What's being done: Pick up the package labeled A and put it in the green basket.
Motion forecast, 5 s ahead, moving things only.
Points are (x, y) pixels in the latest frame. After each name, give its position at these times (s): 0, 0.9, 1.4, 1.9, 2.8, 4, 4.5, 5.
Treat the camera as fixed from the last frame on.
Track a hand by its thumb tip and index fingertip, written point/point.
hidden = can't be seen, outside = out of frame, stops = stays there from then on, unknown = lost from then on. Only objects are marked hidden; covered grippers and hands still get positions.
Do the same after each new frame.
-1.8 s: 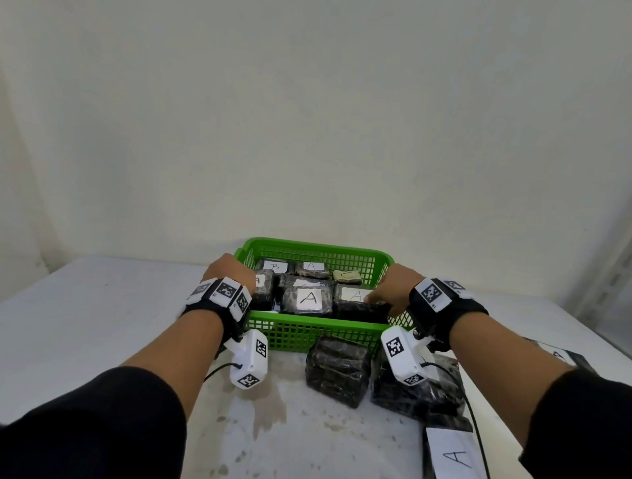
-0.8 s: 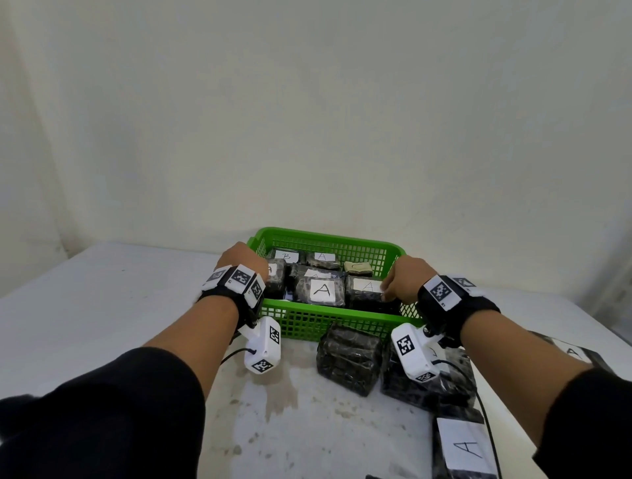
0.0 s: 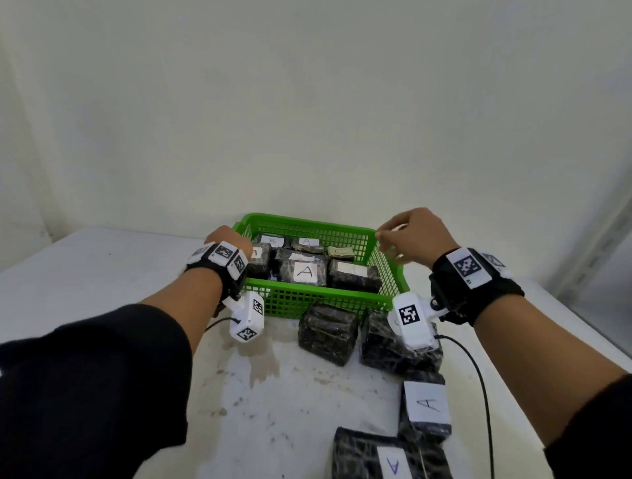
large black wrapped package labeled A: (389, 458) (389, 458) (382, 460) (372, 370) (366, 340) (370, 345) (370, 339) (374, 350)
left hand: (236, 247)/(237, 256) (384, 425)/(375, 355) outside/(383, 439) (374, 417)/(368, 344) (363, 380)/(351, 339) (360, 372)/(358, 347) (359, 392)/(353, 323) (377, 368)/(365, 336)
right hand: (379, 234)/(380, 238) (395, 442)/(404, 339) outside/(404, 420) (398, 410)/(409, 355) (386, 367)/(392, 333) (391, 373)/(392, 339) (419, 349)/(395, 362) (411, 370)/(399, 354)

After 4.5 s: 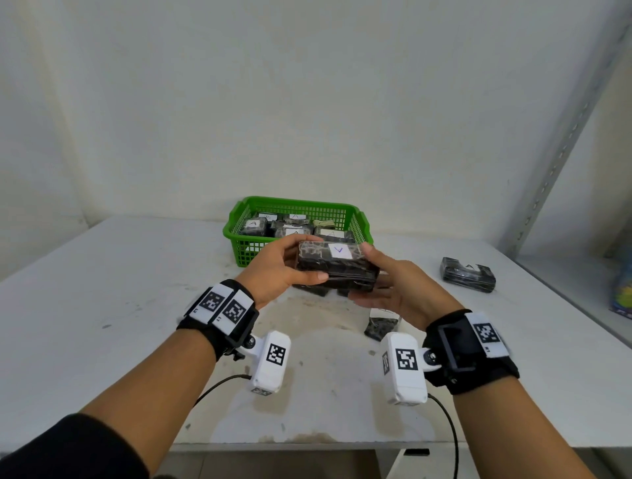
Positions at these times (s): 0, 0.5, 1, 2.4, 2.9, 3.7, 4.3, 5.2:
large black wrapped package labeled A: (337, 263) (340, 268) (348, 269) (350, 268) (348, 265) (342, 260) (350, 274) (347, 271)
left hand: (324, 281)/(321, 244) (332, 260)/(329, 251) (341, 268)/(340, 260) (343, 274)/(340, 261) (333, 265)/(333, 257) (330, 283)/(327, 242) (341, 276)/(338, 267) (332, 280)/(332, 256)
right hand: (359, 249)/(349, 268) (355, 263)/(351, 262) (345, 262)/(356, 253) (358, 267)/(357, 256) (358, 265)/(354, 260) (366, 249)/(353, 261) (354, 268)/(353, 261) (362, 270)/(364, 253)

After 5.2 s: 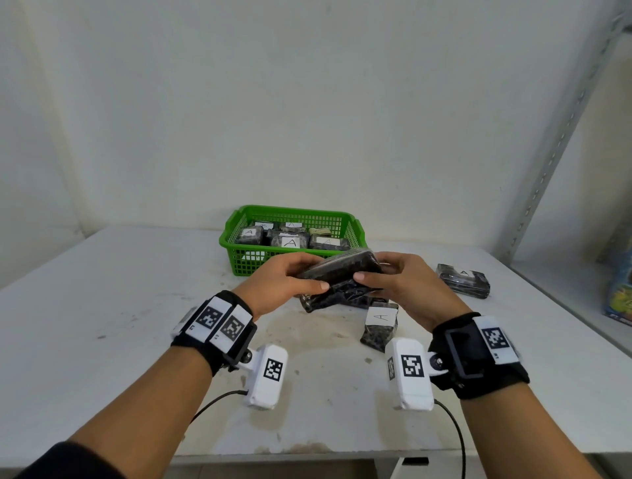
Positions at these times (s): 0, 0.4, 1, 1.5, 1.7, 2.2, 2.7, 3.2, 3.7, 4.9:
large black wrapped package labeled A: (341, 279) (341, 267) (338, 272) (337, 280) (335, 277) (342, 279) (337, 271) (338, 275) (346, 268) (338, 265)
left hand: (326, 288)/(327, 264) (336, 298)/(328, 258) (338, 267)/(343, 273) (339, 275)/(345, 276) (336, 271)/(343, 275) (345, 282)/(346, 268) (342, 283)/(329, 250) (336, 269)/(322, 235) (352, 276)/(338, 237) (345, 256)/(354, 264)
right hand: (356, 278)/(358, 261) (361, 243)/(343, 251) (344, 263)/(331, 268) (341, 267)/(332, 271) (337, 283)/(336, 267) (351, 268)/(340, 267) (349, 268)/(342, 262) (343, 280)/(344, 259) (355, 258)/(338, 267) (341, 257)/(331, 260)

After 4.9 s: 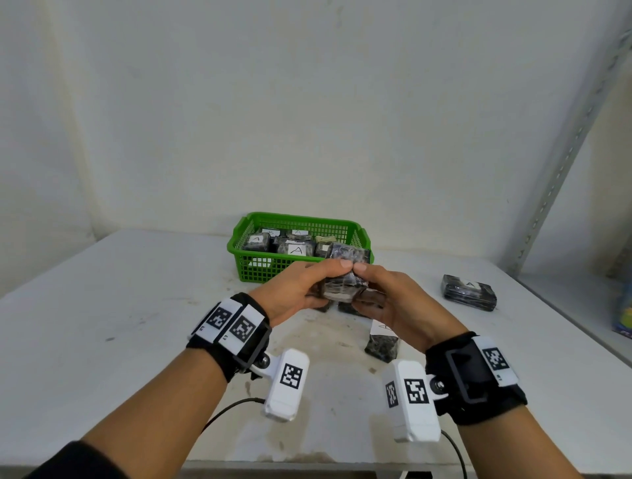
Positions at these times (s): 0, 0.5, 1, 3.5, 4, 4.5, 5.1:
large black wrapped package labeled A: (345, 274) (342, 278) (337, 272) (278, 220) (275, 220) stops
left hand: (352, 265)/(360, 273) (332, 233)/(350, 263) (332, 269)/(329, 276) unknown
right hand: (348, 266)/(338, 269) (349, 261)/(352, 251) (347, 246)/(344, 246) (288, 215)/(300, 224) (283, 214)/(297, 225) (279, 216)/(296, 223) (279, 215)/(292, 226)

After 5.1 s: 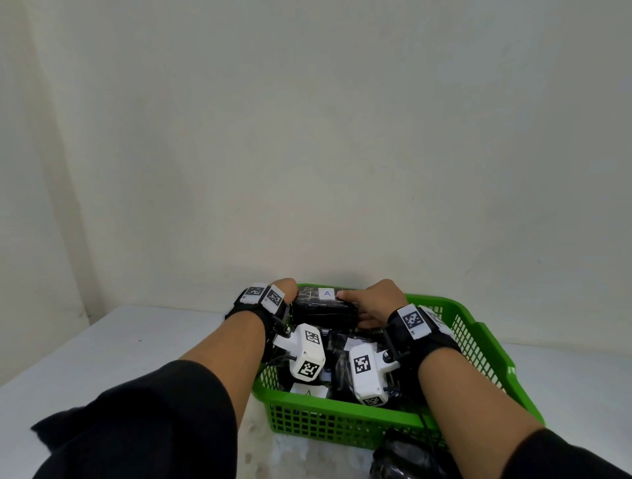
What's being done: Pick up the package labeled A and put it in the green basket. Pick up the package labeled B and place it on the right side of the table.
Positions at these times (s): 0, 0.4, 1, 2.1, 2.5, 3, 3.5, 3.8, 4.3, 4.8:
black wrapped package labeled B: hidden hidden outside outside outside outside outside outside outside (537, 469)
left hand: (284, 293)/(291, 300) (286, 293)/(279, 284) (325, 233)/(305, 214) outside/(551, 447) outside/(515, 470) outside/(526, 470) outside outside/(549, 478) outside outside
right hand: (333, 295)/(353, 308) (351, 285)/(371, 301) (368, 252)/(392, 222) outside/(605, 439) outside/(608, 472) outside outside outside outside outside

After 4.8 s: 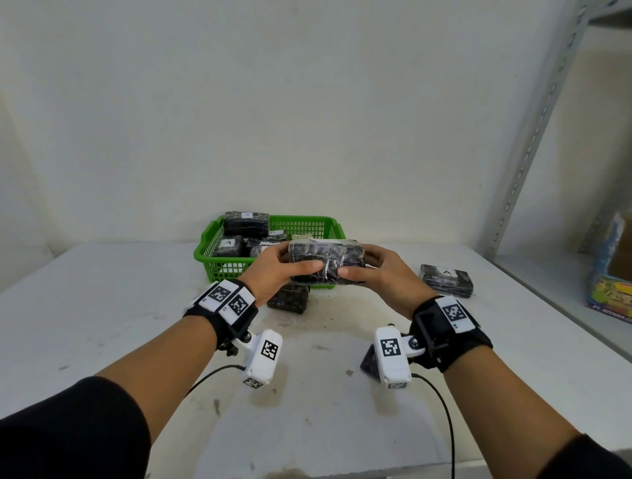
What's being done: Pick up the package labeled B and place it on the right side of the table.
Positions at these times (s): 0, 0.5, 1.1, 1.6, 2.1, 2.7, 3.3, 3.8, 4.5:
black wrapped package labeled B: (327, 261) (332, 264) (330, 261) (333, 265) (326, 263) (326, 267) (334, 273) (331, 272) (327, 269)
left hand: (322, 266)/(318, 252) (312, 252)/(320, 249) (324, 277)/(315, 245) (324, 257)/(322, 261) (312, 252)/(311, 262) (320, 277)/(313, 247) (322, 265)/(321, 260) (320, 274)/(318, 264) (324, 271)/(317, 254)
right hand: (339, 273)/(343, 250) (335, 271)/(340, 247) (335, 256)/(332, 259) (337, 254)/(334, 260) (341, 261)/(337, 263) (339, 258)/(335, 259) (336, 264)/(333, 263) (338, 274)/(338, 259) (339, 265)/(335, 267)

